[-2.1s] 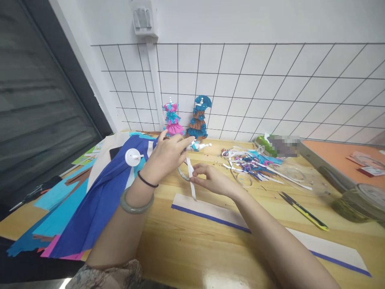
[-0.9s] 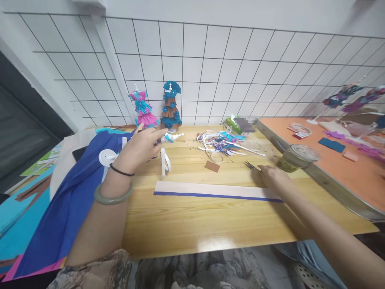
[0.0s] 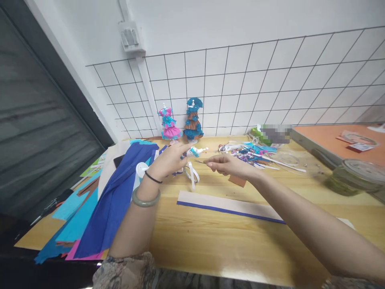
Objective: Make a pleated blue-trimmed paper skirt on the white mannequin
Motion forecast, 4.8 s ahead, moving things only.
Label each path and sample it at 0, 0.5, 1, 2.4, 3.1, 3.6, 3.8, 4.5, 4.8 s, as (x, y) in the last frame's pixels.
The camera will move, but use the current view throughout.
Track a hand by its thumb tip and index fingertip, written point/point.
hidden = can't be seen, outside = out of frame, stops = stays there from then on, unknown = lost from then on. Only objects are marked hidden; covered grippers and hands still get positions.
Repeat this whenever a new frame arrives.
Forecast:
white mannequin with blue-trimmed paper dress: (183, 157) (185, 159) (185, 160) (178, 149) (191, 160) (206, 169) (207, 172) (216, 188) (225, 193)
yellow and black scissors: (207, 162) (206, 159) (204, 160) (212, 155) (207, 166) stops
left hand: (186, 157)/(195, 147) (185, 159)/(196, 150) (185, 160)/(196, 152) (178, 147)/(184, 132) (193, 147)/(193, 134) (211, 155)/(212, 142) (211, 158)/(216, 147) (221, 170)/(228, 164) (228, 173)/(235, 163)
right hand: (208, 165)/(207, 169) (202, 163)/(200, 158) (199, 164)/(198, 158) (211, 155)/(213, 153) (210, 152)/(207, 153) (213, 158)/(214, 158) (214, 161)/(217, 161) (225, 131)/(222, 141) (227, 136)/(225, 143)

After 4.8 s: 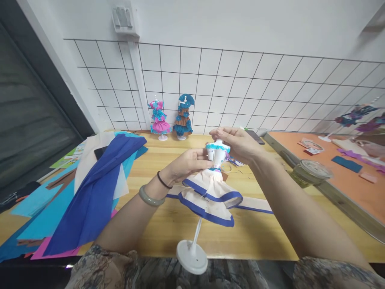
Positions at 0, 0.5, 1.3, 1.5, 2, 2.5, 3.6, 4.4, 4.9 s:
white mannequin with blue-trimmed paper dress: (211, 185) (217, 179) (220, 152) (216, 152) (211, 151) (211, 152) (218, 152) stops
long cream paper strip with blue edge: (247, 204) (247, 204) (247, 204) (247, 204) (247, 204) (247, 204) (246, 205) (279, 230) (309, 247)
left hand: (216, 165)/(222, 157) (215, 158)/(221, 150) (182, 128)/(187, 138) (174, 123)/(178, 143) (179, 126)/(180, 147) (186, 134)/(178, 144) (174, 185)/(169, 185) (187, 191)/(186, 175) (211, 159)/(207, 149)
right hand: (217, 132)/(214, 139) (226, 130)/(223, 142) (231, 109)/(236, 120) (220, 120)/(229, 129) (213, 118)/(221, 127) (214, 118)/(220, 127) (230, 197)/(230, 200) (240, 200)/(232, 193) (215, 176)/(211, 179)

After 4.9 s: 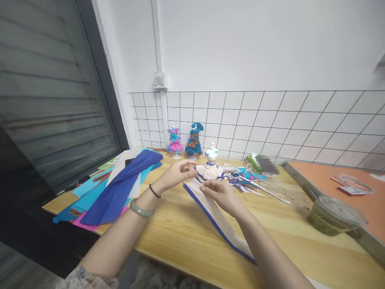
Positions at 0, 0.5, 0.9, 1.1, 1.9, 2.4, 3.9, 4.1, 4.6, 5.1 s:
white mannequin with blue-trimmed paper dress: (211, 169) (210, 170) (210, 171) (210, 172) (212, 176) (214, 174) (208, 179) stops
long cream paper strip with blue edge: (232, 234) (240, 215) (252, 201) (242, 209) (230, 212) (233, 214) (229, 207) (229, 207) (228, 210) (228, 213)
left hand: (199, 173)/(200, 166) (206, 158)/(209, 159) (208, 157)/(210, 160) (202, 157)/(204, 160) (206, 161)/(207, 165) (171, 180)/(173, 178) (195, 193)/(198, 185) (200, 192)/(201, 187) (197, 187)/(198, 184) (198, 185)/(200, 180)
right hand: (200, 187)/(199, 192) (216, 170)/(212, 169) (211, 144)/(214, 148) (212, 145)/(215, 151) (213, 149)/(217, 154) (220, 149)/(218, 149) (219, 149)/(215, 149) (219, 148)/(214, 148) (220, 148)/(216, 148) (221, 146)/(218, 148)

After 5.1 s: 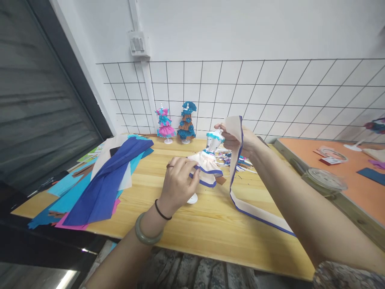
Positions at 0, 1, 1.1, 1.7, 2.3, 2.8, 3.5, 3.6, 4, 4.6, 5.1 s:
white mannequin with blue-trimmed paper dress: (206, 161) (207, 161) (207, 160) (208, 160) (210, 160) (203, 170) (199, 164) (199, 164) (197, 160) (190, 153) (184, 154)
long cream paper strip with blue edge: (239, 202) (238, 204) (237, 204) (236, 204) (238, 202) (234, 201) (227, 186) (226, 183) (221, 180) (220, 171) (217, 171)
left hand: (197, 171)/(199, 166) (195, 172)/(197, 171) (196, 173)/(197, 171) (198, 175)/(199, 179) (161, 177)/(164, 172) (168, 153)/(166, 159) (203, 146)/(202, 152) (209, 155)/(209, 152) (203, 153)/(202, 140) (196, 144)/(188, 129) (189, 146)/(185, 139)
right hand: (221, 127)/(217, 129) (223, 129)/(220, 129) (224, 129)/(221, 128) (224, 129)/(222, 129) (229, 127)/(226, 128) (217, 133)/(214, 135) (214, 132)/(210, 134) (214, 132)/(210, 134) (216, 129)/(210, 128) (204, 141)/(204, 131) (198, 145)/(201, 125)

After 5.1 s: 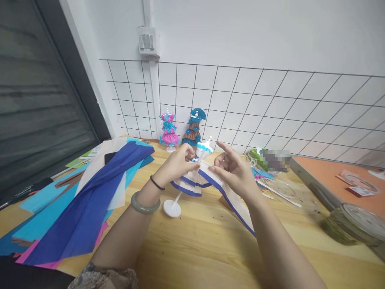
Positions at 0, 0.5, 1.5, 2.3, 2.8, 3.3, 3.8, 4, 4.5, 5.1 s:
white mannequin with blue-trimmed paper dress: (192, 173) (198, 174) (198, 172) (203, 173) (204, 173) stops
left hand: (199, 164)/(194, 155) (202, 164)/(205, 164) (204, 162)/(212, 161) (207, 166)/(200, 155) (205, 167)/(201, 156) (206, 166)/(203, 157) stops
right hand: (212, 167)/(217, 141) (214, 169)/(218, 143) (216, 165)/(222, 145) (215, 165)/(227, 138) (215, 163)/(231, 136) (215, 163)/(233, 136) (215, 162)/(234, 135) (216, 162)/(233, 135) (216, 162)/(232, 135) (217, 163)/(230, 137)

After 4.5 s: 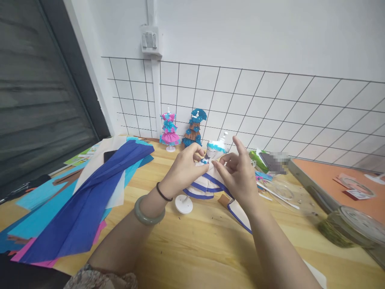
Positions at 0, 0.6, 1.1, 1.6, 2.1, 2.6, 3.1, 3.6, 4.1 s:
white mannequin with blue-trimmed paper dress: (206, 173) (206, 173) (207, 174) (206, 176) (200, 175) (199, 176) (199, 175) (195, 176) (195, 175)
right hand: (217, 163)/(233, 136) (218, 164)/(231, 138) (217, 163)/(230, 137) (218, 164)/(229, 137) (217, 168)/(222, 141) (214, 171)/(218, 142) (216, 170)/(220, 142) (211, 175)/(213, 179) (211, 172)/(208, 176)

